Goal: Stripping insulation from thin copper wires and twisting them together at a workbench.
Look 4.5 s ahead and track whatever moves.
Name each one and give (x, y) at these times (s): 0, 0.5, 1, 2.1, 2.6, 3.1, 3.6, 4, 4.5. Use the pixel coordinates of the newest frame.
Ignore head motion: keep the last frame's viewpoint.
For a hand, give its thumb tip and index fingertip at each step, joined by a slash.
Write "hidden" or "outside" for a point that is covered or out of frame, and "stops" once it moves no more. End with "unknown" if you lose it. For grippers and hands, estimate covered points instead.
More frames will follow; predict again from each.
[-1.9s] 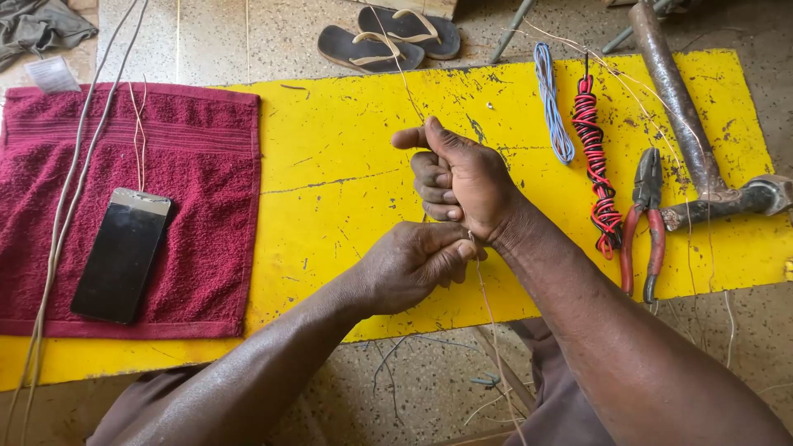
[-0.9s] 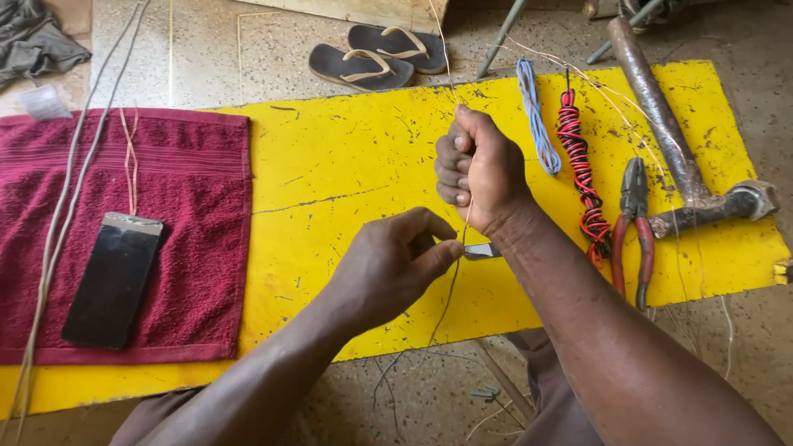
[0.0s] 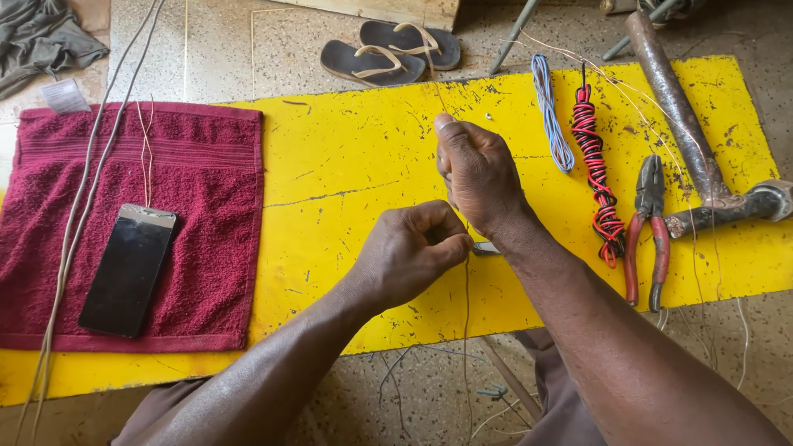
thin copper wire with brown insulation: (467, 225) (484, 218) (490, 209) (471, 215) (477, 223) (478, 221) (470, 224) (490, 225) (494, 211)
left hand: (468, 238)/(464, 243) (487, 361)/(486, 351) (456, 244)/(480, 234) (465, 233)/(474, 240) (472, 234)/(476, 239) (474, 227)/(471, 240) (458, 235)/(455, 249) (488, 299)/(488, 291) (474, 241)/(486, 234)
right hand: (442, 119)/(439, 167) (479, 106)/(479, 145) (495, 87)/(499, 131) (484, 98)/(439, 131) (489, 91)/(461, 141) (496, 89)/(472, 141) (483, 96)/(470, 150) (498, 91)/(477, 132) (517, 82)/(492, 129)

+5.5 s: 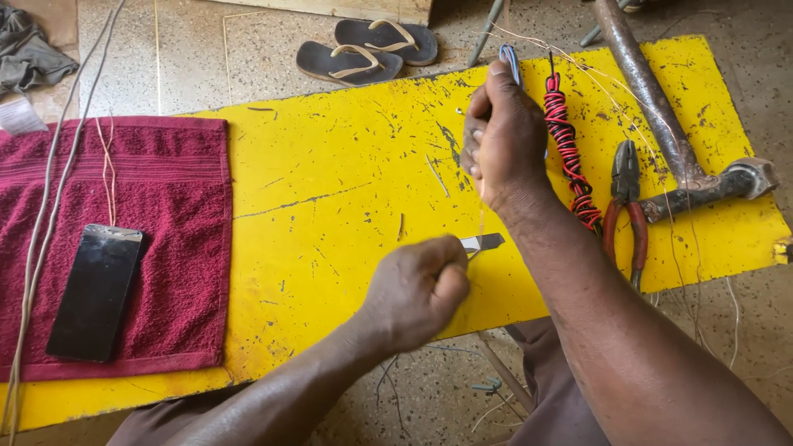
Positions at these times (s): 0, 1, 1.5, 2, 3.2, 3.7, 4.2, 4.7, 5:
thin copper wire with brown insulation: (482, 213) (473, 208) (474, 217) (473, 222) (442, 213) (434, 211) (450, 210) (464, 213) (474, 209)
left hand: (455, 270)/(459, 283) (473, 283)/(455, 320) (479, 266)/(482, 274) (472, 267)/(487, 271) (445, 241)/(452, 252) (435, 218)/(438, 230) (451, 221)/(459, 250) (466, 273)/(462, 311) (473, 329)/(449, 361)
right hand: (501, 65)/(477, 112) (488, 73)/(483, 118) (472, 68)/(482, 119) (453, 75)/(468, 128) (431, 92)/(396, 138) (412, 113)/(383, 145) (437, 98)/(436, 128) (485, 94)/(492, 120) (502, 85)/(509, 109)

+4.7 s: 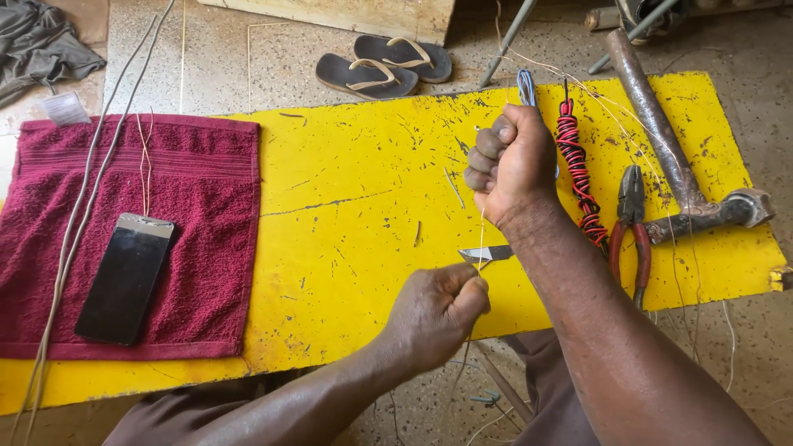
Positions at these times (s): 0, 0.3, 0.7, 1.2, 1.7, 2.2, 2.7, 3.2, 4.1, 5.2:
thin copper wire with brown insulation: (482, 223) (492, 220) (511, 208) (466, 231) (508, 199) (465, 209) (500, 209) (524, 206) (591, 183) (644, 169)
left hand: (482, 280)/(477, 316) (487, 333)/(463, 362) (472, 333)/(460, 365) (453, 256)/(443, 271) outside (466, 213)/(468, 244) (492, 270)/(494, 308) (494, 344)/(461, 379) (443, 298)/(452, 263) (496, 393)/(470, 407)
right hand: (506, 114)/(511, 138) (522, 107)/(528, 129) (566, 88)/(566, 112) (474, 123)/(453, 140) (549, 87)/(534, 87) (476, 115)/(455, 114) (532, 107)/(521, 98) (567, 99)/(559, 90) (676, 60)/(670, 56) (704, 74)/(713, 71)

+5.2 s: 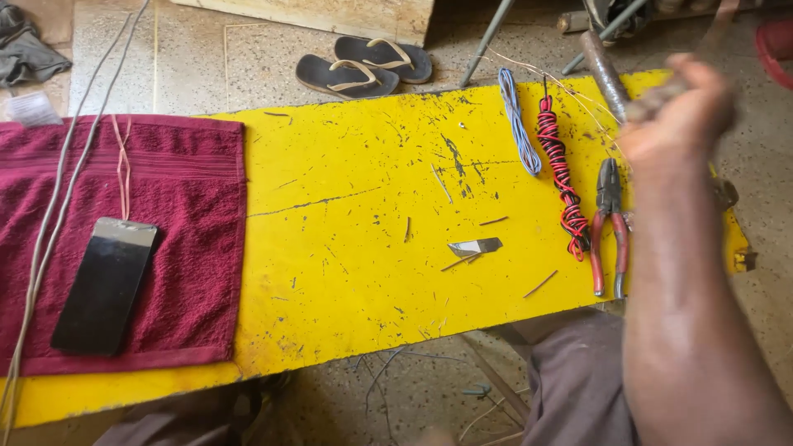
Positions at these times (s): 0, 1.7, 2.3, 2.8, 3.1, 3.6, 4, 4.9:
thin copper wire with brown insulation: (619, 161) (645, 178) (601, 170) (554, 192) (532, 198) (509, 199) (493, 198) (548, 177)
left hand: (491, 380)/(466, 396) (495, 395)/(485, 415) (467, 298)/(465, 300) (460, 295)/(458, 304) (468, 322)/(459, 326) (484, 301)/(468, 299) (420, 233)/(432, 258) (449, 266)/(448, 290)
right hand: (671, 70)/(679, 67) (736, 91)/(738, 82) (689, 84)/(684, 75) (609, 73)/(590, 64) (569, 80)/(546, 73) (540, 88)/(513, 85) (524, 87)/(495, 85) (625, 74)/(600, 63)

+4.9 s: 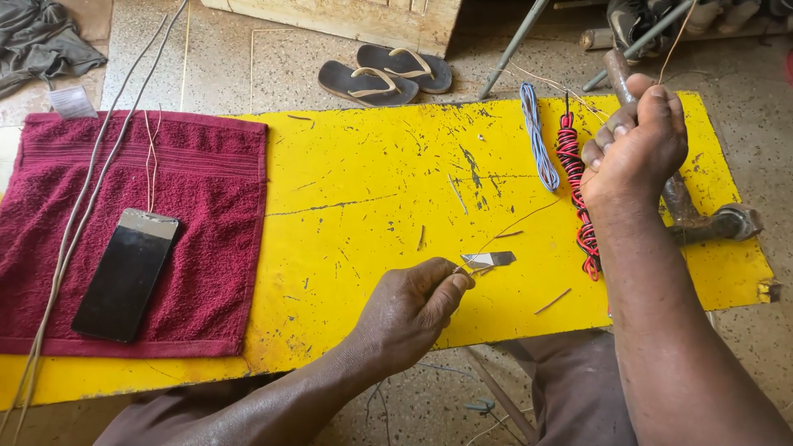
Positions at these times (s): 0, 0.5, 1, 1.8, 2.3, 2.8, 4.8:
thin copper wire with brown insulation: (570, 195) (452, 204) (456, 224) (443, 226) (425, 210) (430, 226) (630, 259)
left hand: (465, 278)/(462, 302) (434, 247)/(438, 264) (450, 255)/(452, 247) (434, 236)/(429, 250) (421, 218)/(432, 265) (447, 257)/(450, 287) outside
right hand: (653, 95)/(628, 83) (491, 131)/(470, 126) (458, 150)/(442, 144) (430, 172)/(425, 156) (421, 174)/(421, 162) (425, 188)/(423, 181) (677, 153)/(665, 146)

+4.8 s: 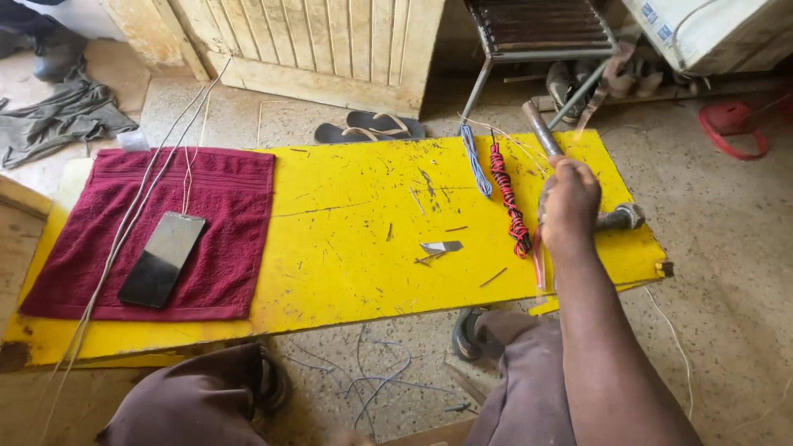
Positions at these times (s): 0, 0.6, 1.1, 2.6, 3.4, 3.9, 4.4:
thin copper wire with brown insulation: (540, 242) (538, 249) (567, 260) (259, 300) (440, 281) (584, 267) (654, 263)
bare copper wire strands: (533, 157) (533, 157) (540, 185) (149, 297) (370, 323) (594, 349) (670, 311)
left hand: (365, 405)/(338, 443) (385, 358)/(386, 361) (382, 358)/(384, 362) (225, 286)/(243, 277) (337, 327)/(357, 318) (412, 391)/(429, 397) (355, 384)/(371, 378)
right hand: (554, 162)/(549, 159) (545, 190)/(561, 183) (575, 203)/(573, 200) (332, 343)/(331, 310) (355, 333)/(345, 248) outside outside

